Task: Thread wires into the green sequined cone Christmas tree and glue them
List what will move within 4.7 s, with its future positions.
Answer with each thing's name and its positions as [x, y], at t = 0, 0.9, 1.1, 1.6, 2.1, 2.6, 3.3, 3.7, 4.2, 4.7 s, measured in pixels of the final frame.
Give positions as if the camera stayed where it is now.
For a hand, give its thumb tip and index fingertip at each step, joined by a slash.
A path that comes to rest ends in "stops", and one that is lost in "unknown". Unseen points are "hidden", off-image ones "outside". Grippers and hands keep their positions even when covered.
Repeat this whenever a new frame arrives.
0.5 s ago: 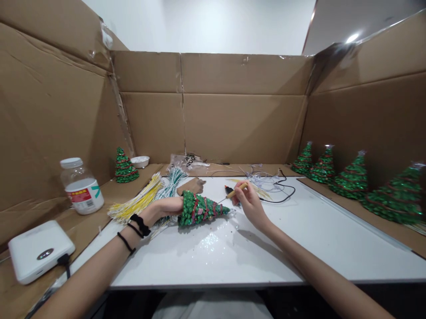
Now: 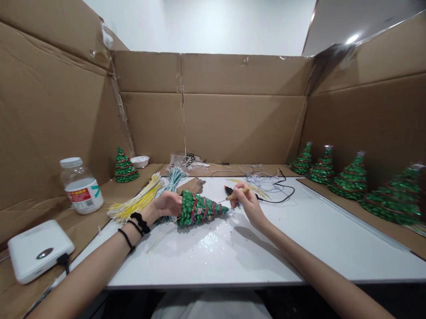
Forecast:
wooden-handled awl: [236, 195] [248, 204] [248, 205] [247, 202] [247, 200] [248, 199] [249, 199] [249, 199] [249, 200] [248, 204]
left hand: [183, 199]/[188, 204] [199, 192]/[199, 199] [199, 191]/[198, 198] [200, 190]/[199, 198] [200, 191]/[200, 197] [202, 194]/[200, 196] [203, 195]/[201, 197] [203, 196]/[200, 198] [203, 196]/[203, 197] [205, 192]/[206, 199]
right hand: [234, 188]/[235, 194] [231, 202]/[234, 215] [231, 205]/[235, 218] [229, 201]/[235, 213] [230, 199]/[235, 210] [230, 202]/[236, 211] [230, 199]/[237, 210] [231, 199]/[237, 209] [230, 199]/[238, 210] [230, 205]/[234, 216]

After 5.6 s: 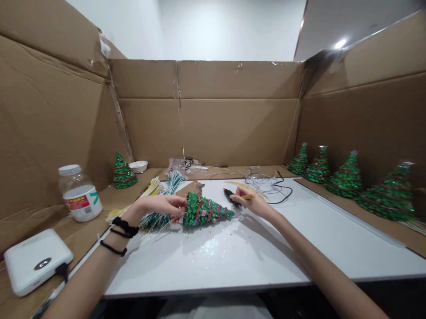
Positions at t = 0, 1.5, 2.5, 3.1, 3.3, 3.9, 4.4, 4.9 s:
wooden-handled awl: [247, 197] [257, 219] stops
pale yellow wire strands: hidden [186, 190] [207, 163] [216, 163] [215, 163] [211, 175] [210, 175] [209, 178]
left hand: [185, 219]/[186, 218] [179, 184]/[187, 189] [215, 125]/[218, 131] [232, 134]/[230, 143] [227, 130]/[226, 134] [227, 134]/[226, 143] [225, 137]/[221, 145] [222, 142]/[220, 147]
right hand: [232, 195]/[242, 200] [231, 183]/[233, 182] [228, 124]/[225, 122] [228, 126]/[227, 135] [226, 122]/[226, 133] [225, 123]/[234, 135] [224, 130]/[230, 142] [222, 132]/[229, 144]

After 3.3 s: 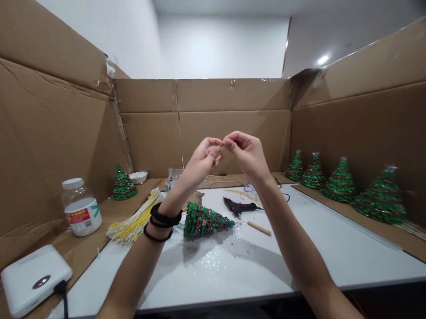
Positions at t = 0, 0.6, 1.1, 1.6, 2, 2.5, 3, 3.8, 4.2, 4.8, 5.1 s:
pale yellow wire strands: [214, 174] [211, 185] [210, 185] [209, 187] [215, 186] [231, 153] [246, 146] [244, 144] [218, 181] [183, 230] [187, 236]
left hand: [224, 144]/[223, 147] [224, 147]/[224, 155] [222, 150]/[220, 157] [220, 154]/[219, 159] [225, 150]/[224, 155] [230, 159]/[229, 165] [222, 165]/[222, 172] [212, 162]/[213, 168] [221, 190]/[221, 198] [192, 216]/[186, 226] [197, 222]/[196, 229]
right hand: [222, 138]/[223, 146] [222, 138]/[231, 149] [221, 143]/[227, 154] [220, 145]/[227, 156] [224, 139]/[228, 150] [249, 126]/[248, 137] [283, 116]/[279, 128] [289, 113]/[285, 126] [228, 179]/[224, 173] [204, 220]/[208, 227] [206, 219]/[208, 223]

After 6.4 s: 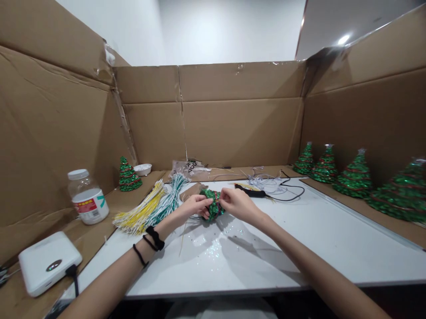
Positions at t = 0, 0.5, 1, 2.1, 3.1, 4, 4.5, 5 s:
pale yellow wire strands: [182, 237] [181, 238] [180, 238] [181, 241] [191, 225] [182, 235] [178, 239] [181, 240]
left hand: [214, 200]/[213, 207] [214, 201]/[212, 208] [212, 200]/[210, 207] [213, 201]/[211, 208] [216, 209]/[210, 213] [177, 190]/[178, 189] [210, 206]/[207, 216] [215, 212]/[211, 216]
right hand: [224, 201]/[223, 204] [220, 202]/[220, 205] [218, 201]/[218, 206] [224, 205]/[217, 206] [218, 200]/[206, 195] [224, 186]/[217, 189] [223, 209]/[232, 221] [227, 204]/[230, 213]

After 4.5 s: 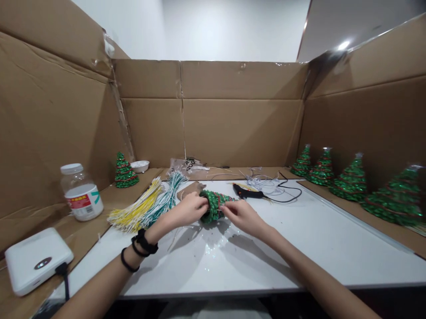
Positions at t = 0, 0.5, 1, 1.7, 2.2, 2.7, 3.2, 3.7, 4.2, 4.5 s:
black hot glue gun: [247, 192] [247, 192] [241, 189] [253, 178] [253, 185] [242, 197] [254, 211] [248, 215] stops
pale yellow wire strands: [175, 238] [178, 239] [179, 242] [180, 248] [184, 249] [182, 251] stops
left hand: [208, 206]/[205, 216] [213, 212]/[209, 215] [210, 214]/[210, 214] [220, 206]/[212, 214] [214, 200]/[211, 210] [208, 194]/[210, 201] [217, 214]/[215, 216] [214, 208]/[213, 210] stops
right hand: [222, 209]/[230, 221] [226, 204]/[228, 213] [245, 192]/[238, 188] [251, 183]/[251, 182] [249, 189]/[252, 189] [238, 201]/[245, 202] [249, 216]/[252, 214] [246, 219]/[255, 221] stops

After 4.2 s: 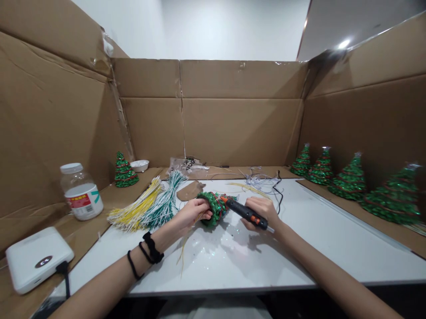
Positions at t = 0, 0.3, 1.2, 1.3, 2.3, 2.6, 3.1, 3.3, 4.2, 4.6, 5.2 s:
black hot glue gun: [245, 212] [245, 212] [246, 212] [246, 212] [255, 188] [263, 210] [273, 206] stops
right hand: [243, 216]/[252, 218] [243, 215]/[253, 218] [244, 215]/[255, 219] [245, 215]/[255, 219] [255, 195]/[258, 195] [281, 217]/[264, 210] [213, 190]/[215, 193] [214, 189]/[218, 195] [213, 189]/[216, 193] [213, 194]/[208, 193] [212, 195]/[205, 194]

